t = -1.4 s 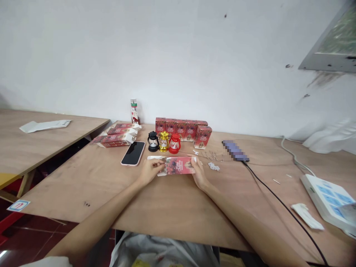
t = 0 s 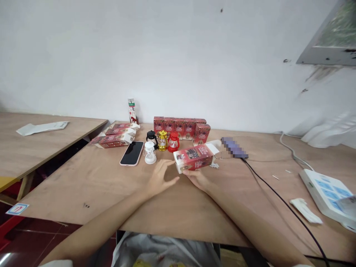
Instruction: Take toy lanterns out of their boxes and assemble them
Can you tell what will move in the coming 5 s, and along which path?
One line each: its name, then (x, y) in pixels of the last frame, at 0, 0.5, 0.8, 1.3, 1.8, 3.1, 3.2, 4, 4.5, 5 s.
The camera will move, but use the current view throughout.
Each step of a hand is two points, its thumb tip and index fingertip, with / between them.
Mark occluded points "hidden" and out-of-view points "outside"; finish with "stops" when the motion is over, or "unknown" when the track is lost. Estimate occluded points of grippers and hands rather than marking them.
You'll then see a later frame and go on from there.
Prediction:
red cardboard lantern box: (195, 157) (193, 154) (194, 153) (192, 152) (147, 213) (105, 146) stops
white toy lantern: (150, 153) (150, 153) (150, 153) (150, 153) (150, 153) (149, 154) (152, 155) (163, 157) (165, 156) (166, 161)
left hand: (177, 176)/(176, 164) (177, 179)/(175, 172) (174, 179)/(176, 171) (168, 177)/(176, 174) (164, 236)/(174, 225) (133, 160)/(134, 144) (146, 168)/(145, 150) (164, 165)/(162, 153) (164, 161)/(160, 155) (163, 159)/(161, 158)
right hand: (183, 172)/(182, 160) (183, 168)/(185, 160) (186, 166)/(188, 158) (191, 167)/(192, 158) (171, 199)/(156, 201) (150, 161)/(150, 145) (152, 161)/(154, 147) (176, 161)/(175, 163) (177, 160)/(177, 165) (178, 162)/(176, 165)

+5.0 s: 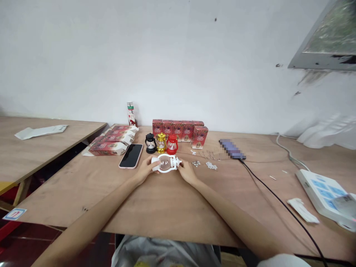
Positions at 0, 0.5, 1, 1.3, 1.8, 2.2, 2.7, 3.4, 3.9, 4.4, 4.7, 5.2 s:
white toy lantern: (165, 163) (166, 164) (163, 160) (163, 162) (159, 159) (156, 156) stops
thin wire lantern handle: hidden hidden hidden (174, 166) (172, 165) (172, 166) (168, 172) (169, 174) (175, 165) (179, 167) (179, 167) (172, 159)
left hand: (162, 161)/(160, 160) (164, 163)/(162, 161) (162, 160)/(158, 159) (163, 161)/(158, 159) (156, 156)/(155, 156) (152, 153)/(153, 154) stops
right hand: (177, 164)/(175, 168) (177, 167)/(173, 167) (179, 158)/(176, 165) (176, 158)/(176, 166) (177, 160)/(175, 164) (174, 164)/(173, 162) (169, 169)/(168, 167) (171, 170)/(169, 173) (176, 162)/(174, 163) stops

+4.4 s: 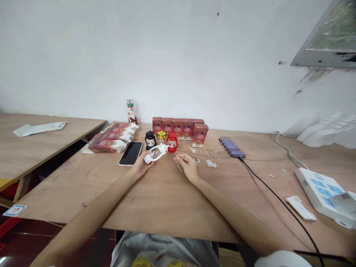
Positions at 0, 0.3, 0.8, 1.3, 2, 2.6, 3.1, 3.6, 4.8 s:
thin wire lantern handle: (179, 165) (179, 165) (172, 157) (171, 160) (217, 152) hidden hidden hidden hidden
right hand: (177, 157)/(176, 158) (177, 157)/(177, 159) (176, 157)/(176, 159) (177, 157)/(177, 158) (223, 143)/(223, 147) (228, 154)/(227, 154) (228, 156)/(225, 158) (226, 157)/(225, 162) (215, 151)/(214, 150)

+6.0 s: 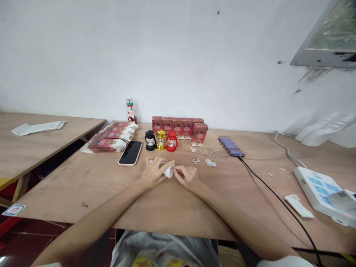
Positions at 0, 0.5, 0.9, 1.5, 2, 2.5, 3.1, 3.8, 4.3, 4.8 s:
white toy lantern: (164, 169) (159, 162) (160, 163) (160, 163) (161, 164) (162, 165) (161, 164) (159, 161) (162, 164) (163, 167)
left hand: (169, 171)/(174, 161) (161, 164)/(166, 156) (161, 165)/(166, 156) (161, 165)/(166, 156) (166, 167)/(167, 157) (167, 167)/(168, 159) (166, 165)/(166, 156) (162, 162)/(163, 153) (165, 167)/(167, 155) (168, 170)/(170, 160)
right hand: (175, 170)/(174, 171) (184, 160)/(183, 162) (197, 150)/(196, 153) (189, 154)/(188, 157) (169, 169)/(168, 171) (169, 169)/(170, 174) (172, 167)/(173, 172) (207, 158)/(204, 159) (178, 162)/(178, 164) (170, 167)/(171, 171)

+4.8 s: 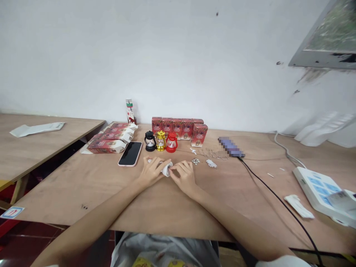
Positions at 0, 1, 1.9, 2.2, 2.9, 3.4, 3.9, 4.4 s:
right hand: (171, 168)/(171, 172) (171, 169)/(171, 171) (171, 168)/(170, 170) (171, 168)/(171, 170) (179, 163)/(178, 165) (185, 162)/(183, 160) (172, 170)/(170, 167) (173, 172)/(169, 166)

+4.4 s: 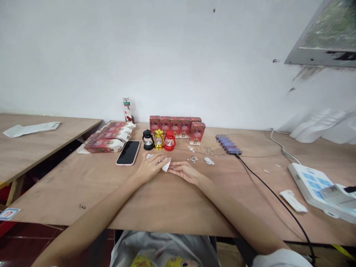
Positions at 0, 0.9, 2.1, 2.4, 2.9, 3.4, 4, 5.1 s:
white toy lantern: (160, 162) (154, 157) (155, 159) (156, 160) stops
left hand: (163, 165)/(170, 160) (156, 160)/(163, 153) (157, 162)/(163, 155) (158, 164)/(163, 155) (158, 165)/(163, 156) stops
right hand: (171, 170)/(167, 165) (199, 150)/(197, 151) (185, 158)/(183, 159) (187, 159)/(182, 155) (187, 162)/(182, 159) (186, 164)/(181, 161) (180, 168)/(175, 160) (183, 164)/(178, 163)

